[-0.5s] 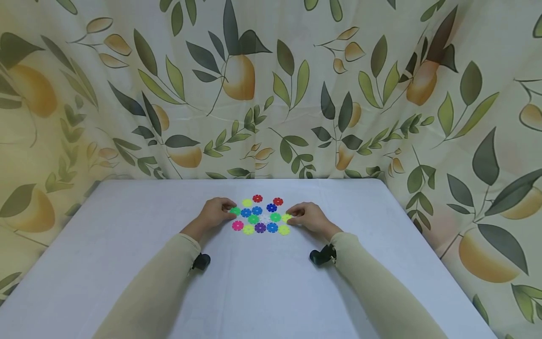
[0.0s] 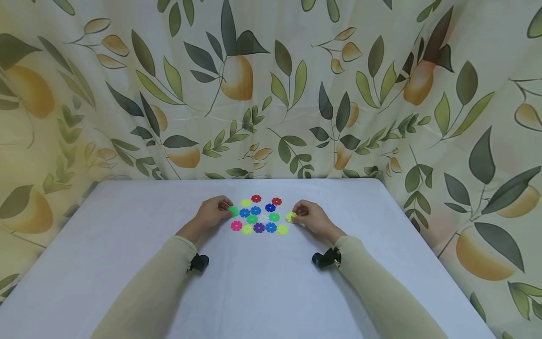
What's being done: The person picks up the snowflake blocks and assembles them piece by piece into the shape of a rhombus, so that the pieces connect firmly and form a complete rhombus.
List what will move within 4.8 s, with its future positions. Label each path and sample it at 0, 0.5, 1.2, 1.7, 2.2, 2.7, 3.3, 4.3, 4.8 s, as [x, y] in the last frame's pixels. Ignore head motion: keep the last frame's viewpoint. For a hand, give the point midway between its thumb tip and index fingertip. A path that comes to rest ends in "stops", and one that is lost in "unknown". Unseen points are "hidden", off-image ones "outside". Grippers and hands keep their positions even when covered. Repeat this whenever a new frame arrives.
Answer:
green snowflake block: [233, 211] [229, 214] [231, 222] [236, 227] [242, 230] [245, 231] [252, 233] [260, 232] [264, 232]
yellow snowflake block: [290, 217] [292, 221] [294, 223] [292, 226] [289, 229] [288, 229] [284, 231] [275, 232] [273, 231]
left hand: [242, 210] [238, 212] [239, 220] [245, 224] [251, 227] [253, 228] [261, 230] [270, 228] [272, 227]
right hand: [302, 216] [303, 219] [305, 221] [303, 225] [301, 227] [299, 228] [294, 230] [284, 230] [283, 230]

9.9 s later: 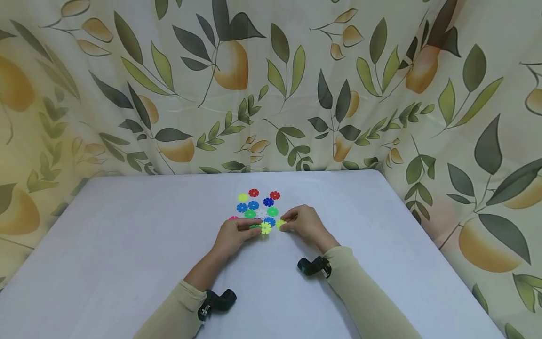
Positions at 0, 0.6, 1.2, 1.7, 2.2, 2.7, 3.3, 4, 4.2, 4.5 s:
yellow snowflake block: [280, 224] [281, 224] [280, 224] [279, 224] [276, 228] [275, 230] [272, 231] [271, 233] stops
right hand: [289, 224] [291, 224] [290, 223] [288, 223] [286, 226] [284, 227] [282, 230] [280, 230] [279, 231] [276, 231]

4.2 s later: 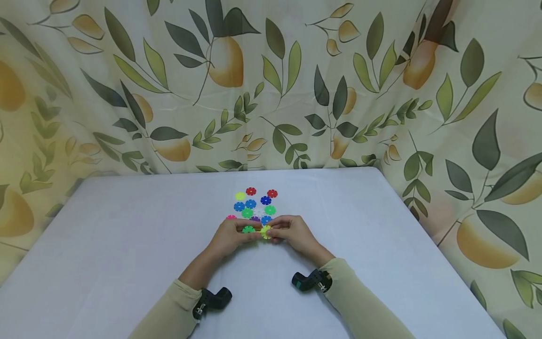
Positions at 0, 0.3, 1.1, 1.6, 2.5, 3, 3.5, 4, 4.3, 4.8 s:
green snowflake block: [248, 230] [246, 231] [234, 224] [234, 224] [234, 224] stops
yellow snowflake block: [258, 231] [256, 231] [244, 223] [244, 223] [245, 224] [245, 224] [245, 224] [245, 224] stops
yellow snowflake block: [266, 232] [263, 233] [253, 224] [253, 224] [254, 224] [254, 225] [254, 225] [255, 227] stops
left hand: [272, 230] [271, 231] [261, 222] [261, 222] unknown
right hand: [276, 230] [273, 230] [283, 217] [277, 217] [275, 220] [277, 220] [275, 222] [274, 223] stops

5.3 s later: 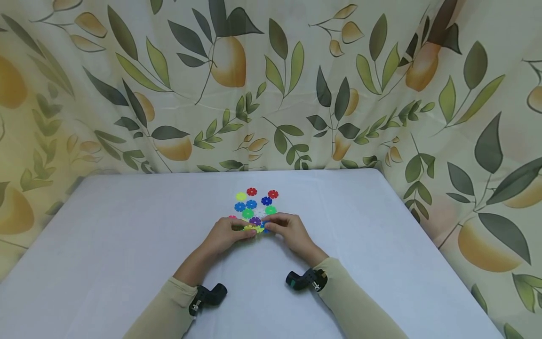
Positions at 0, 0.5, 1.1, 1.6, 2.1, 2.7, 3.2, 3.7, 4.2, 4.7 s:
green snowflake block: [238, 228] [250, 258] [248, 253] [250, 258] [249, 255] [234, 248] [230, 250] stops
yellow snowflake block: [249, 229] [255, 249] [253, 243] [253, 247] [251, 244] [234, 236] [230, 238] stops
yellow snowflake block: [258, 229] [261, 238] [258, 233] [256, 237] [254, 233] [234, 226] stops
light blue snowflake block: [263, 226] [264, 233] [262, 225] [258, 227] [256, 224] [235, 218] stops
green snowflake block: [270, 210] [270, 210] [270, 210] [270, 210] [270, 210] [270, 211] [270, 210] [258, 210] [248, 210] [241, 211]
left hand: [265, 230] [271, 235] [269, 229] [266, 226] [263, 223] [241, 217] stops
right hand: [273, 222] [272, 224] [274, 222] [270, 223] [284, 204] [280, 209] [281, 208] [270, 207] [259, 207] [253, 208]

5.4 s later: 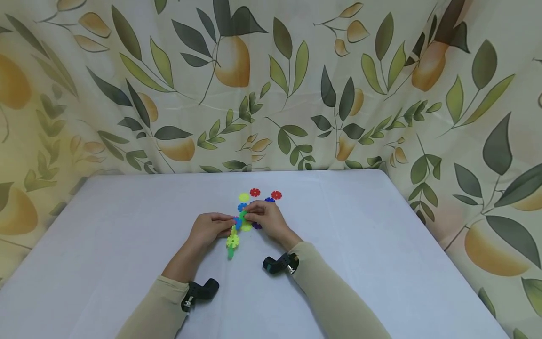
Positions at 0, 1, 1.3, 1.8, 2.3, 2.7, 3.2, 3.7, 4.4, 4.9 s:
green snowflake block: [242, 216] [242, 217] [241, 216] [234, 215] stops
purple snowflake block: [257, 225] [257, 225] [257, 225] [262, 225] [264, 224] [265, 223] [263, 221] [257, 218] [243, 210] [241, 210]
right hand: [254, 214] [257, 212] [263, 214] [273, 217] [273, 222] [273, 222] [274, 218] [269, 215] [257, 206] [254, 207]

